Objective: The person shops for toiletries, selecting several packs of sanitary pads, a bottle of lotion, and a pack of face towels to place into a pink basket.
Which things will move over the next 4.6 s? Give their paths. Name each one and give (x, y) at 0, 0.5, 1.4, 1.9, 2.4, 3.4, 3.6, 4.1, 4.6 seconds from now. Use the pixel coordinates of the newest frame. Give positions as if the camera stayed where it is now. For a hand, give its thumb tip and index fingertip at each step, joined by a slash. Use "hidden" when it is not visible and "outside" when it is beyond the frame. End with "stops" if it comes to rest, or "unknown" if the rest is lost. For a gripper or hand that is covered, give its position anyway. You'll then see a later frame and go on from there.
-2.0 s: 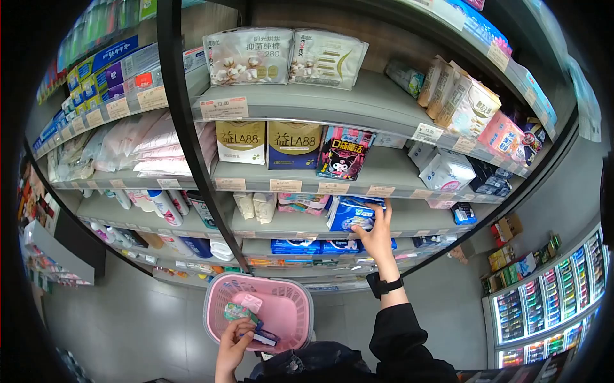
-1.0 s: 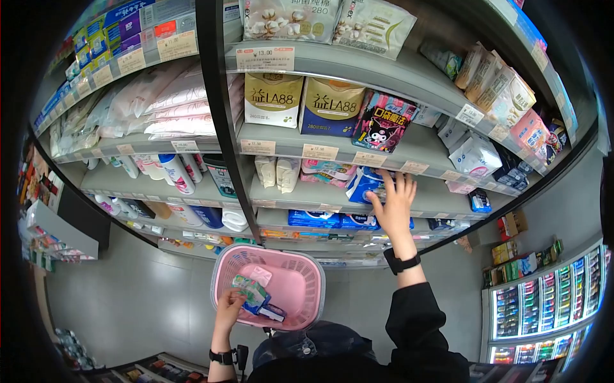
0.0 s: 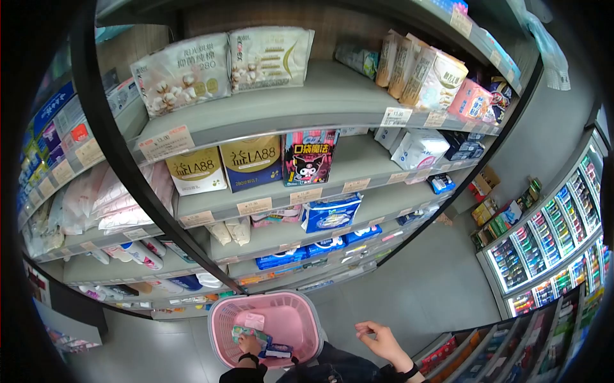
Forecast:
green sanitary pad packs: (249, 336) (274, 335) (314, 362) (363, 335) (357, 337) (274, 233) (273, 231) (273, 225) (273, 225)
left hand: (256, 343)/(253, 338) (260, 339)/(263, 337) (308, 379)/(282, 344) (357, 352)/(334, 321) (356, 355)/(323, 327) (235, 379)/(231, 366) (231, 376)/(228, 363) (222, 378)/(219, 366) outside/(216, 372)
right hand: (359, 336)/(358, 327) (309, 358)/(305, 327) (328, 362)/(331, 338) (379, 335)/(372, 308) (370, 345)/(354, 314) (284, 249)/(282, 224) (277, 255)/(260, 231) (275, 243)/(259, 220) (259, 243)/(255, 224)

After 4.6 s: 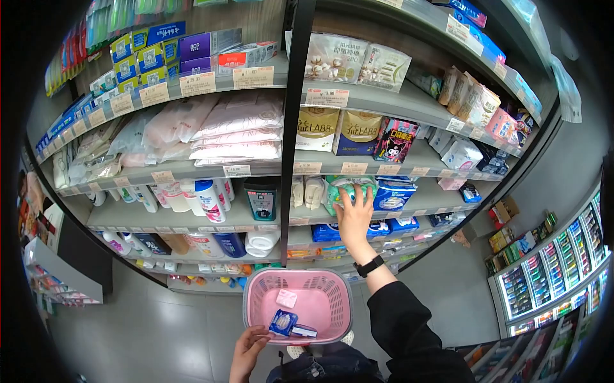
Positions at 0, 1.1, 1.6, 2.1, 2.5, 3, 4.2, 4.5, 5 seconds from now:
dark blue sanitary pad pack: (283, 323) (283, 323) (283, 323) (283, 323) (283, 323) (283, 320) (302, 324) (319, 324) (324, 325)
blue sanitary pad pack with leaf logo: (304, 331) (304, 331) (304, 331) (304, 331) (306, 329) (304, 324) (318, 315) (341, 307) (377, 293)
left hand: (264, 341)/(264, 327) (294, 315)/(289, 309) (296, 320)/(290, 315) (303, 335)/(298, 322) (305, 331)/(302, 326) (300, 324)/(294, 321) (314, 317)/(305, 305) (333, 310)/(326, 294) (314, 321)/(309, 306)
right hand: (336, 206)/(340, 188) (539, 264)/(528, 239) (588, 255)/(575, 226) (580, 252)/(566, 225) (582, 232)/(563, 207) (569, 219)/(547, 196) (466, 268)/(464, 261) (388, 300)/(394, 278) (390, 305)/(395, 284)

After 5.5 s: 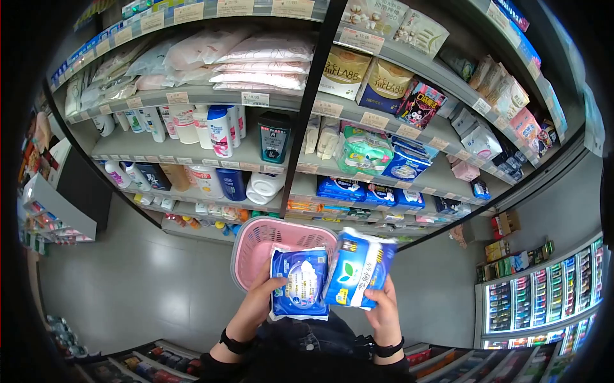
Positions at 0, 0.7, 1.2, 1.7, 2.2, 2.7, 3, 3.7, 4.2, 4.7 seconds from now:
dark blue sanitary pad pack: (299, 283) (331, 288) (352, 287) (368, 285) (411, 184) (409, 180) (409, 174) (410, 172) (406, 165) (409, 165)
blue sanitary pad pack with leaf logo: (360, 270) (302, 267) (331, 270) (362, 264) (416, 165) (420, 160) hidden hidden hidden hidden
left hand: (285, 281)/(284, 255) (317, 290)/(309, 255) (347, 291)/(341, 254) (368, 283)/(361, 252) (336, 268)/(338, 253) (334, 265)/(335, 252) stops
right hand: (365, 292)/(369, 264) (352, 288)/(343, 289) (365, 281)/(369, 251) (379, 285)/(369, 254) (417, 188)/(426, 175) (410, 187)/(419, 172) (421, 175)/(424, 167) (411, 177)/(417, 168) (399, 171)/(406, 166) (411, 172)/(431, 148)

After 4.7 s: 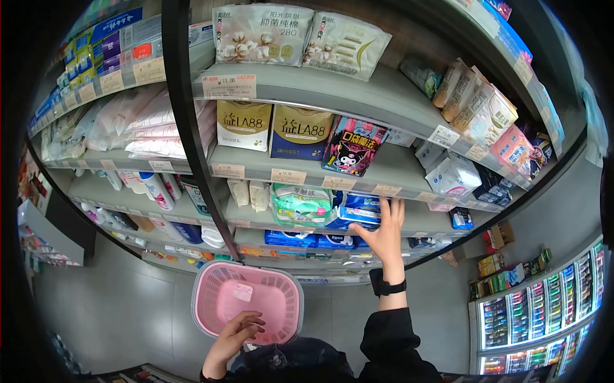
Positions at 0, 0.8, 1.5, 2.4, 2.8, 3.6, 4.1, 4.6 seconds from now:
small pink pad pack: (243, 292) (243, 292) (243, 292) (243, 292) (243, 292) (246, 293) (270, 308) (252, 344)
left hand: (256, 328)/(260, 315) (254, 333)/(258, 318) (247, 333)/(251, 319) (229, 328)/(235, 317) (229, 309)/(228, 302) (250, 303)/(239, 285) (255, 303)/(261, 298) (227, 339)/(244, 334)
right hand: (356, 224)/(381, 193) (348, 213)/(353, 188) (340, 218)/(355, 188) (356, 229)/(356, 198) (334, 306)/(336, 296) (354, 348)/(356, 341) (312, 337)/(320, 317) (263, 355)/(277, 323)

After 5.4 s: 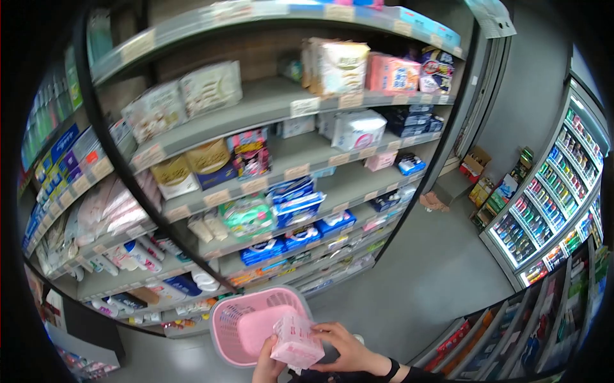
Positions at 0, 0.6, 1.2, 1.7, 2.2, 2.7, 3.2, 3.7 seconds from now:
small pink pad pack: (296, 342) (425, 278) (419, 256) (393, 208) (398, 165) (400, 162) (405, 162) (400, 167)
left hand: (272, 334)/(286, 325) (412, 295)/(401, 285) (407, 269)/(399, 262) (379, 223)/(373, 214) (363, 222)/(359, 217) (382, 231)/(379, 229) (390, 274)/(392, 274) (350, 359)/(349, 360)
right hand: (315, 366)/(313, 335) (437, 280)/(435, 259) (431, 258)/(427, 245) (402, 217)/(400, 198) (404, 172)/(405, 156) (398, 173)/(404, 153) (405, 172)/(412, 156) (381, 254)/(378, 252)

